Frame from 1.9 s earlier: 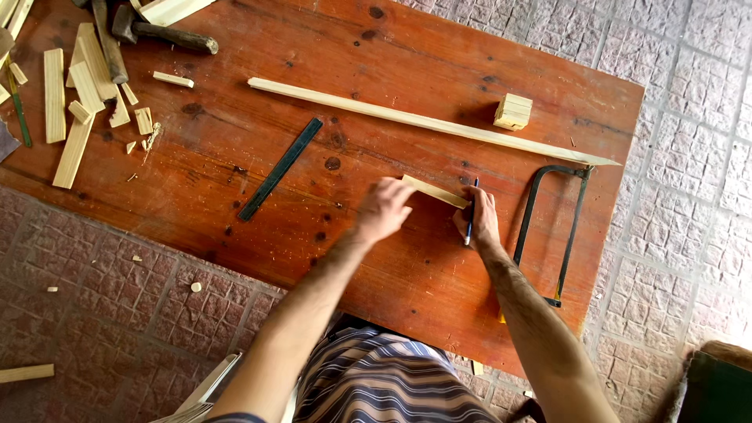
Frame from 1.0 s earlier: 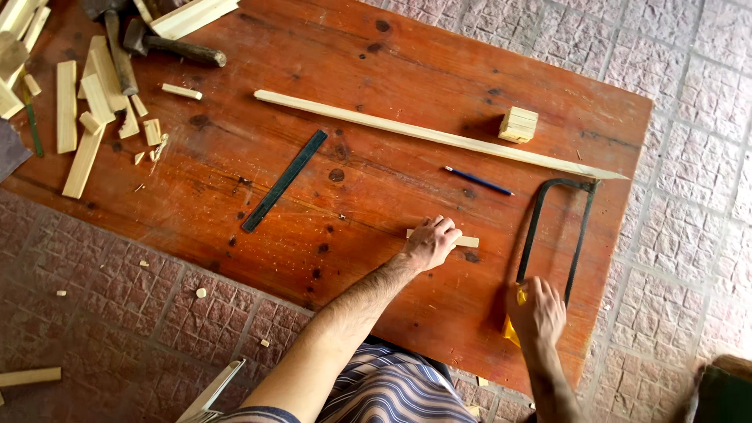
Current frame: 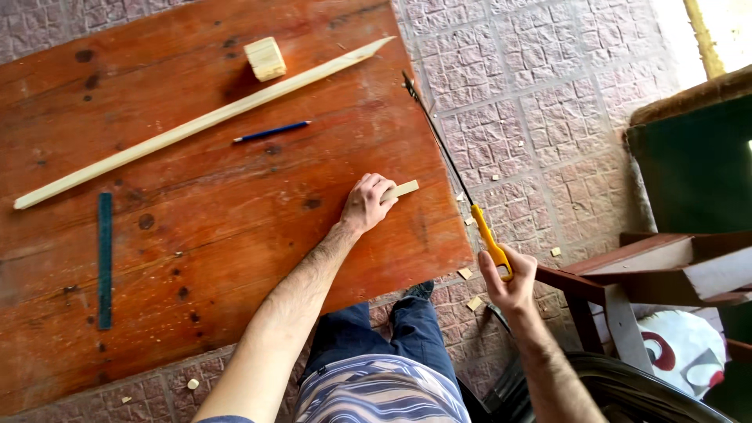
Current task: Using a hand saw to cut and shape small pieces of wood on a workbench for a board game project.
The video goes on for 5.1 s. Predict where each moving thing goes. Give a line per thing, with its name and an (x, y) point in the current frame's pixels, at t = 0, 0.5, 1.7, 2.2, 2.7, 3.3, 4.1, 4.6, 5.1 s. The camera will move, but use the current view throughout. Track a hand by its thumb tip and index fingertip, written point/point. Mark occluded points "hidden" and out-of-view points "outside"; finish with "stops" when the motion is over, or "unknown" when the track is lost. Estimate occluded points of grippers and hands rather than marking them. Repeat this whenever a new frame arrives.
short flat wood strip: (390, 194) (423, 188) (437, 183) (440, 184) (439, 185) (440, 186) stops
hacksaw with yellow handle: (466, 194) (478, 189) (466, 177) (464, 180) (466, 174) (469, 186) (472, 200) (475, 203) (472, 173)
left hand: (395, 199)/(393, 189) (430, 193)/(428, 183) (442, 192)/(440, 179) stops
right hand: (482, 256)/(491, 276) (489, 254)/(478, 274) (483, 256)/(473, 275) (481, 263)/(471, 281) (478, 244)/(467, 264) (484, 256)/(474, 278) (489, 277)/(477, 303) (491, 279)/(480, 308) (487, 234)/(475, 259)

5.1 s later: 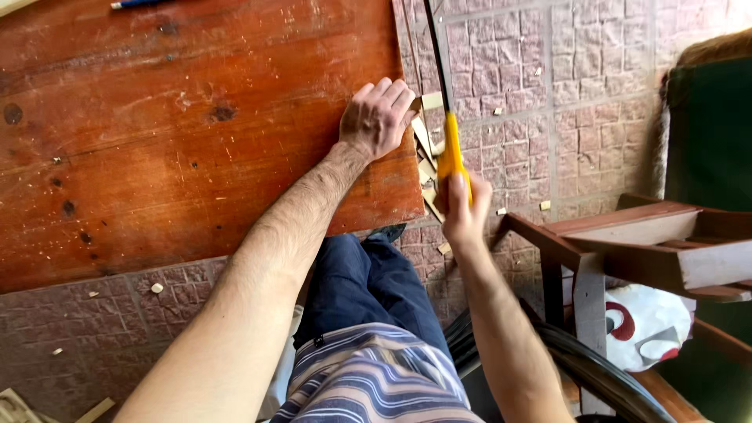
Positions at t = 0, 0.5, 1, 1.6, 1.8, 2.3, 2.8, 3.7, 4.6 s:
short flat wood strip: (416, 103) (422, 111) (425, 123) (425, 118) stops
hacksaw with yellow handle: (445, 92) (445, 104) (456, 101) (446, 105) (432, 64) (449, 88) (428, 52) (457, 94) (450, 79)
left hand: (417, 115)/(407, 103) (423, 116)/(408, 110) (422, 134)/(411, 117) (424, 124)/(414, 119) (424, 125)/(414, 119) (422, 134)/(416, 127) (421, 128)/(416, 121) (429, 126)/(410, 130) (414, 129)/(415, 126)
right hand: (460, 173)/(445, 202) (469, 200)/(501, 165) (489, 184)/(497, 152) (473, 190)/(482, 167) (454, 132)/(457, 115) (476, 156)/(480, 136) (444, 114)/(446, 105) (489, 157)/(493, 153) (476, 142)/(481, 135)

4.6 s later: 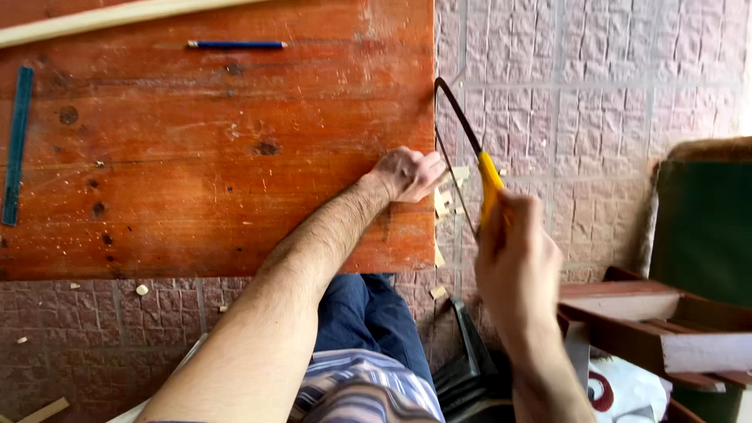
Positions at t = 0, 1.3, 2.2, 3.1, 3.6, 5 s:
hacksaw with yellow handle: (479, 154) (470, 134) (489, 167) (474, 143) (477, 143) (469, 141)
left hand: (431, 180)/(432, 178) (433, 177)/(432, 174) (449, 181)/(432, 179) (440, 180)/(434, 176) (445, 194)/(436, 191) (442, 189)/(439, 181)
right hand: (495, 211)/(500, 206) (470, 185)/(476, 180) (503, 222)/(512, 220) (480, 182)/(485, 180) (480, 180)/(490, 176) (472, 188)/(472, 184)

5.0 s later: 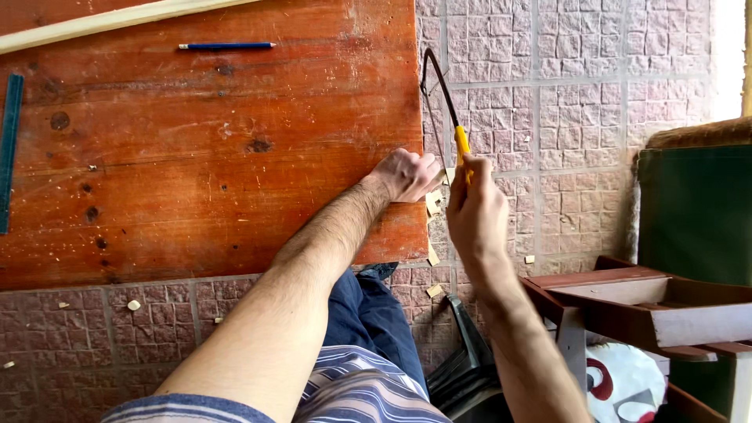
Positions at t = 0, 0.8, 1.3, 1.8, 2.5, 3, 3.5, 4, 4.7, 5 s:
short flat wood strip: (443, 177) (442, 179) (442, 176) (441, 175) (435, 170) (422, 149) (425, 149) (426, 148) (432, 143) (434, 144)
hacksaw with yellow handle: (456, 127) (466, 146) (474, 139) (465, 131) (460, 174) (458, 153) (456, 131) (460, 128) (468, 125) (464, 147)
left hand: (433, 182)/(429, 176) (433, 185)/(428, 179) (435, 183)/(427, 177) (447, 174)/(432, 171) (433, 177)/(425, 165) (424, 158)/(414, 143) (423, 157)/(415, 141) (425, 156)/(418, 140) (428, 152)/(420, 134) (428, 151)/(424, 138)
right hand: (461, 172)/(461, 168) (470, 182)/(474, 180) (484, 175)/(490, 174) (466, 175)/(471, 170) (456, 267)/(465, 252) (465, 240)/(440, 252) (460, 216)/(439, 232) (461, 209)/(441, 228) (472, 208)/(448, 222) (468, 237)/(446, 247)

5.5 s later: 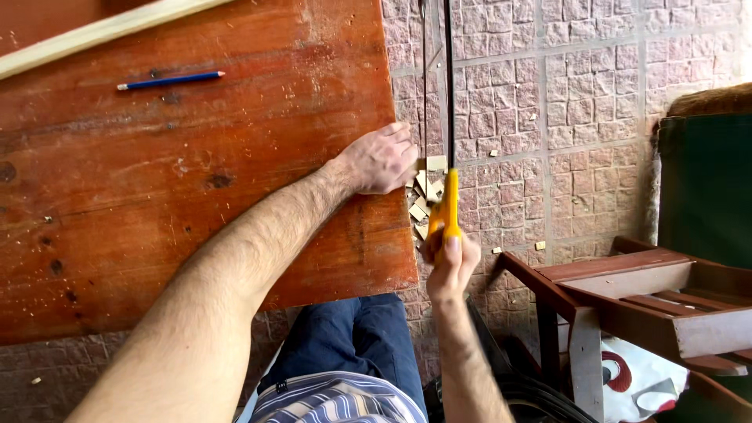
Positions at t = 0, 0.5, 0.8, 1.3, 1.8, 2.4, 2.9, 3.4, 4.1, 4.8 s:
short flat wood strip: (421, 165) (409, 150) (411, 147) (413, 146) stops
hacksaw with yellow handle: (451, 135) (532, 176) (482, 168) (460, 161) (448, 156) (446, 145) (446, 129) (451, 118) (449, 142) (448, 124)
left hand: (417, 173)/(411, 155) (415, 150)/(438, 140) (416, 146)/(397, 155) (418, 152)/(402, 143) (415, 154)/(400, 145) (417, 154)/(410, 137) (418, 154)/(406, 143) stops
right hand: (457, 238)/(431, 255) (498, 312)/(481, 314) (479, 292)/(462, 295) (466, 277)/(456, 284) (460, 264)/(447, 277) (458, 248)/(445, 265) (455, 228)/(442, 247) (459, 205)/(442, 223) (455, 241)/(438, 258) (455, 210)/(438, 229)

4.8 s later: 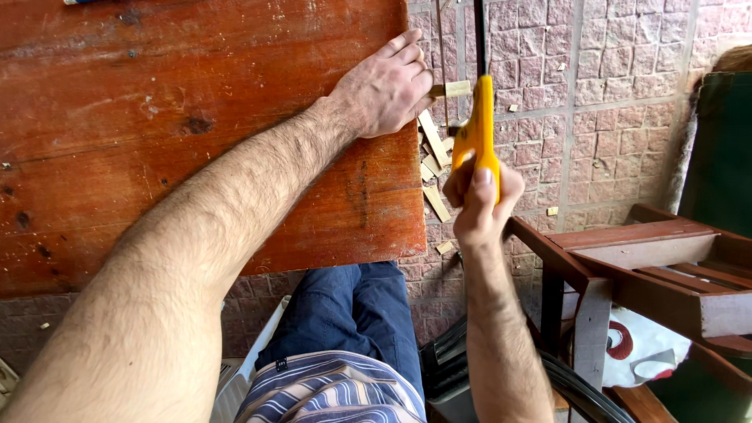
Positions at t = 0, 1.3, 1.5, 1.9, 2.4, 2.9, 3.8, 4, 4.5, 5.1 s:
short flat wood strip: (436, 90) (444, 94) (444, 95) (443, 88) (445, 87) (445, 103) (441, 107) (443, 100) (446, 98) (448, 96)
hacksaw with yellow handle: (482, 59) (481, 120) (471, 37) (482, 36) (488, 114) (484, 141) (481, 70) (478, 131) (487, 108) (477, 13)
left hand: (437, 102)/(420, 84) (443, 97)/(422, 99) (435, 92)/(426, 95) (439, 89)/(420, 95) (443, 92)/(421, 97) (439, 103)/(419, 114) (437, 115)/(422, 104) (439, 110)/(424, 100) (444, 107)/(421, 107) (446, 104)/(423, 110)
right hand: (482, 171)/(457, 193) (481, 253)/(463, 280) (470, 146)/(449, 187) (482, 146)/(459, 179) (486, 239)/(463, 260) (490, 269)/(469, 297) (488, 196)/(457, 233) (496, 263)/(470, 303) (504, 256)/(577, 230) (481, 157)/(492, 148)

